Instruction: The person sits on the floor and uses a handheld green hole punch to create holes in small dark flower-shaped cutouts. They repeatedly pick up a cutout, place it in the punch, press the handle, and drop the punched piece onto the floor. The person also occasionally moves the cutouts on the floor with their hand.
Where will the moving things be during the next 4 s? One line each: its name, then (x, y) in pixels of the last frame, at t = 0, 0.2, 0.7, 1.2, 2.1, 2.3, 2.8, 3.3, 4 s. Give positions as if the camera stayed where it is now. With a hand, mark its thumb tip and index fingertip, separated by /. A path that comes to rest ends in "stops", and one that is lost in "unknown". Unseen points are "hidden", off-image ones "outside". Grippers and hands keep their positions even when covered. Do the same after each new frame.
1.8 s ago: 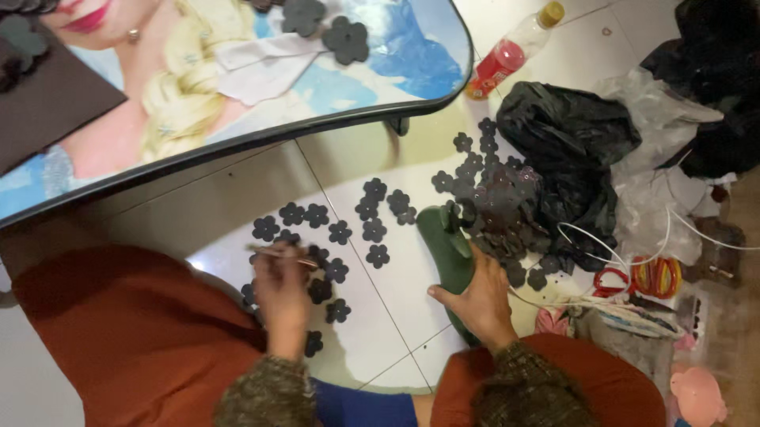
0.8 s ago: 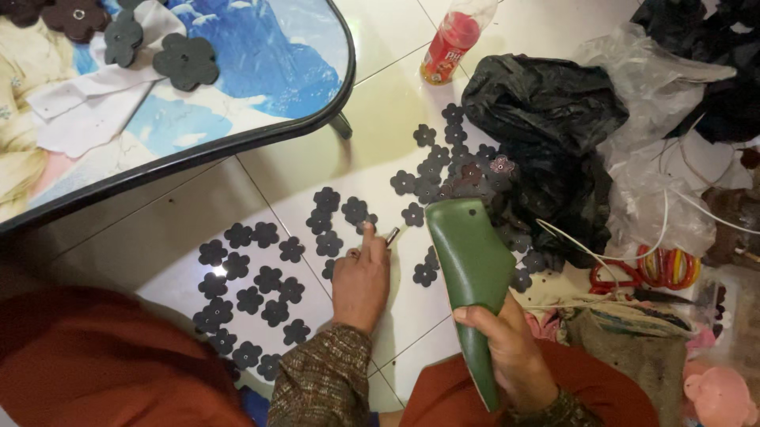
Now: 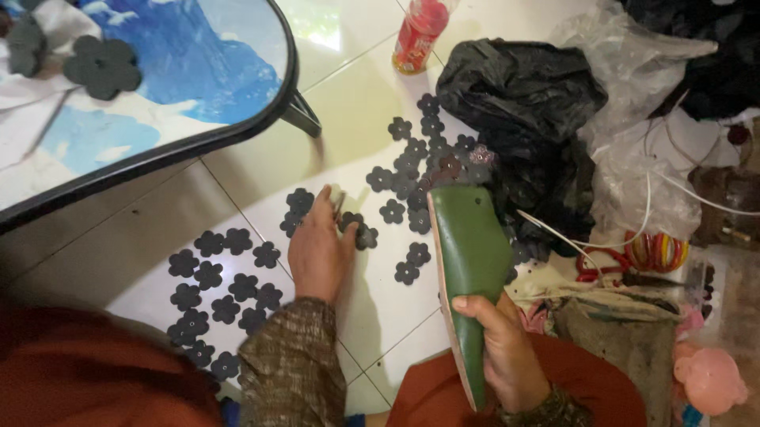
green shoe last: (470, 270) (474, 269) (464, 271) (457, 275) (448, 281) (448, 280) (445, 282) (422, 273) (374, 227)
metal punch rod: (337, 206) (347, 214) (312, 192) (335, 211) (307, 199) (310, 200) (310, 199) (342, 201) hidden
small dark flower cutout: (350, 223) (354, 226) (353, 228) (355, 230) (341, 204) stops
left hand: (350, 225)/(330, 203) (353, 230)/(343, 223) (340, 205)/(321, 209) (349, 226)/(338, 225) (325, 194)/(316, 184) (324, 196)/(314, 183) (327, 193)/(318, 187) (349, 199)/(342, 191) (354, 204)/(353, 194)
right hand: (466, 297)/(459, 279) (465, 297)/(460, 279) (460, 299)/(453, 280) (454, 300)/(446, 281) (448, 307)/(438, 292) (448, 306)/(440, 289) (445, 308)/(435, 297) (411, 308)/(429, 266) (380, 273)/(415, 207)

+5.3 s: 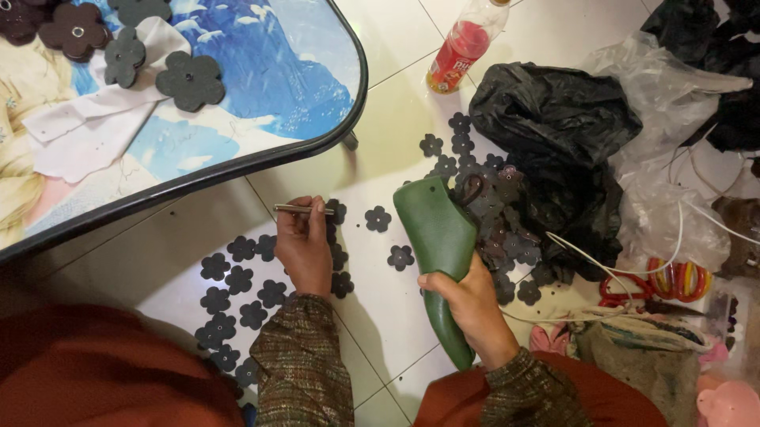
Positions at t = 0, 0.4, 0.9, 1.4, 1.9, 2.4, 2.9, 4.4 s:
green shoe last: (439, 251) (435, 252) (438, 259) (367, 225) (418, 232) (409, 232) (408, 234) (398, 241)
metal punch rod: (304, 209) (311, 206) (332, 206) (313, 218) (294, 230) (295, 241) (295, 238) (325, 233)
left hand: (318, 204)/(314, 200) (327, 205)/(320, 203) (340, 206)/(330, 200) (339, 209)/(334, 196) (311, 227)/(308, 222) (310, 233)/(307, 229) (310, 232)/(307, 228) (332, 229)/(323, 221)
right hand: (425, 276)/(433, 253) (423, 278)/(431, 252) (389, 317)/(398, 280) (368, 273)/(406, 209) (404, 253)/(419, 221) (393, 256)/(418, 217) (392, 257)/(418, 221) (389, 274)/(426, 218)

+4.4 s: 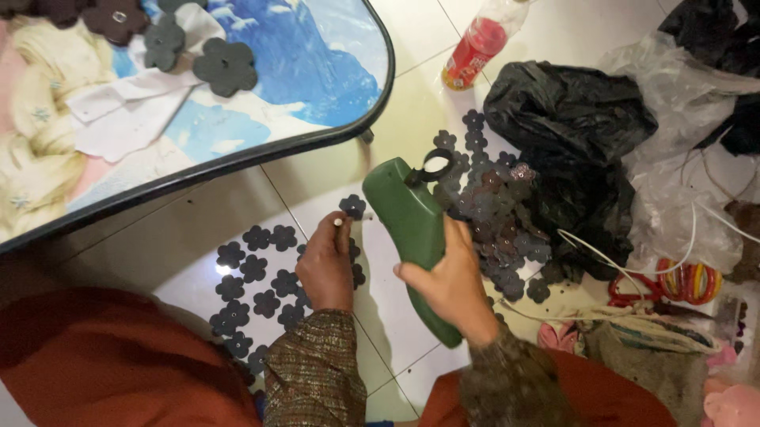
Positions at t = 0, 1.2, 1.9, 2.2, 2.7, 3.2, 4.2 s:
green shoe last: (411, 235) (411, 247) (397, 252) (397, 251) (396, 251) (384, 273) (452, 315)
metal punch rod: (338, 225) (299, 242) (319, 259) (320, 257) (339, 249) (332, 262) (319, 285)
left hand: (345, 222)/(336, 213) (315, 236)/(311, 230) (335, 254)/(330, 245) (335, 253)/(330, 244) (349, 246)/(343, 240) (341, 253)/(344, 242) (334, 281)/(328, 270)
right hand: (401, 267)/(438, 213) (399, 276)/(424, 231) (386, 277)/(426, 225) (387, 278)/(424, 225) (386, 278)/(424, 225) (381, 334)/(406, 253) (444, 332)/(447, 310)

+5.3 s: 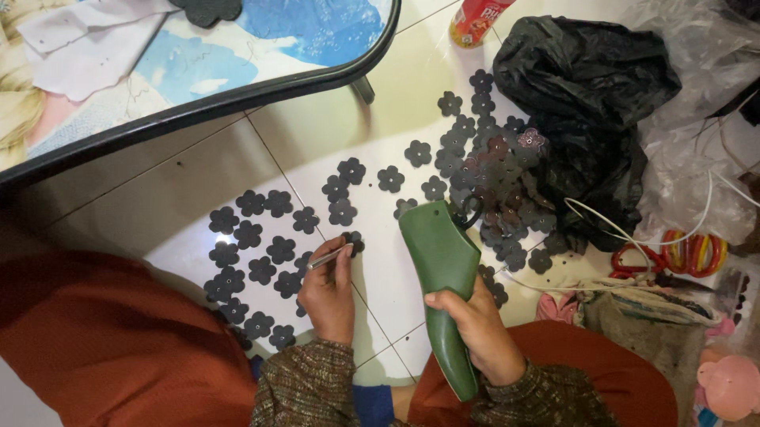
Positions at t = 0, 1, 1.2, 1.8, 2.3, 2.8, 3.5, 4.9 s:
green shoe last: (443, 279) (414, 286) (397, 291) (413, 278) (392, 273) (419, 317) (407, 273) (388, 221)
metal punch rod: (330, 256) hidden hidden (300, 273) (311, 273) (321, 269) (325, 267) (268, 267)
left hand: (346, 252)/(338, 242) (353, 253)/(351, 235) (354, 256)/(352, 240) (307, 293)/(309, 288) (318, 285)/(323, 278) (344, 270)/(347, 253) (332, 266)/(338, 251) (283, 264)/(293, 248)
right hand: (435, 296)/(437, 272) (412, 339)/(444, 261) (396, 349)/(429, 265) (411, 315)/(440, 255) (398, 316)/(410, 249) (441, 301)/(386, 310) (412, 320)/(436, 237) (395, 265)/(408, 197)

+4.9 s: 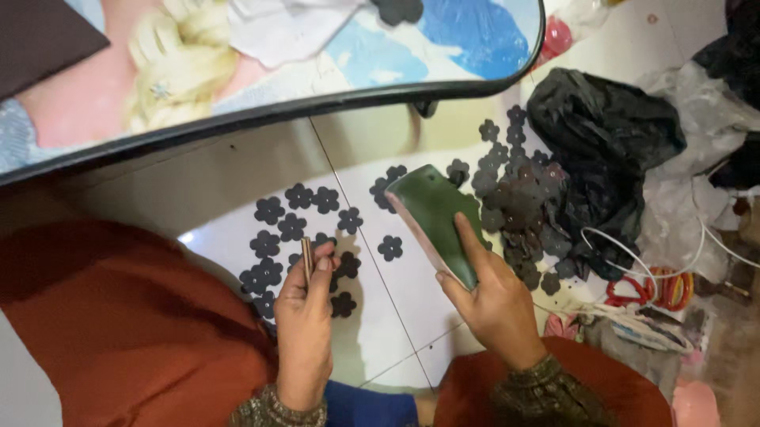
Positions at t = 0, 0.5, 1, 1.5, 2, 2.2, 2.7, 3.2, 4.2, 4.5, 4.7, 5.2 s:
green shoe last: (439, 231) (425, 282) (434, 305) (440, 301) (459, 288) (408, 310) (380, 309) (424, 230) (456, 215) (455, 215) (494, 220) (491, 228)
metal punch rod: (308, 263) (333, 261) (330, 262) (339, 259) (387, 276) (318, 272) (297, 260) (328, 270) (326, 271) (320, 267) stops
small dark flower cutout: (347, 264) (349, 252) (355, 250) (365, 255) (391, 247) stops
left hand: (324, 262)/(332, 248) (356, 257)/(355, 246) (346, 261)/(354, 266) (353, 260)/(361, 268) (394, 272)/(394, 262) (332, 278)/(358, 270) (293, 267)/(326, 276) (325, 260)/(345, 265) (334, 261)/(346, 268) (328, 260)/(340, 262) (327, 259)/(339, 263) (321, 261)/(335, 262)
right hand: (440, 274)/(464, 211) (434, 320)/(446, 246) (455, 325)/(431, 271) (471, 313)/(435, 278) (471, 314)/(471, 250) (425, 375)/(446, 303) (395, 390)/(399, 303) (427, 283)/(460, 212) (440, 274)/(482, 212) (441, 271)/(478, 214) (469, 285)/(504, 231) (466, 290)/(510, 238)

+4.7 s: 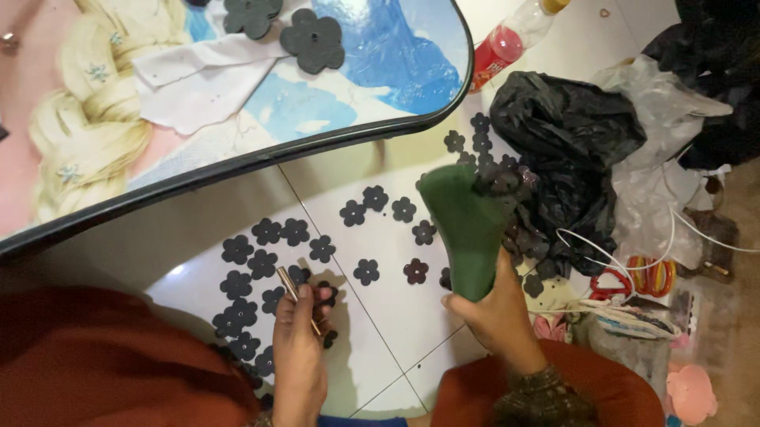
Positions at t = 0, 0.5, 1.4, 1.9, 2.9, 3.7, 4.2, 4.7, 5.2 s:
green shoe last: (467, 231) (465, 239) (406, 304) (445, 271) (405, 279) (406, 275) (411, 270) stops
metal punch rod: (298, 300) (294, 300) (250, 287) (290, 285) (290, 245) (232, 272) (159, 329) (191, 290) (199, 285)
left hand: (304, 290)/(317, 292) (297, 292)/(312, 291) (262, 285)/(258, 266) (307, 287)/(297, 271) (306, 246)/(296, 239) (252, 267)/(244, 262) (176, 317)/(163, 312) (213, 283)/(204, 276) (218, 281)/(209, 274)
right hand: (449, 299)/(479, 240) (447, 304)/(486, 246) (427, 358)/(442, 280) (432, 338)/(449, 287) (398, 340)/(417, 274) (398, 336)/(419, 270) (401, 332)/(417, 274) (405, 331)/(421, 277) (408, 331)/(424, 277)

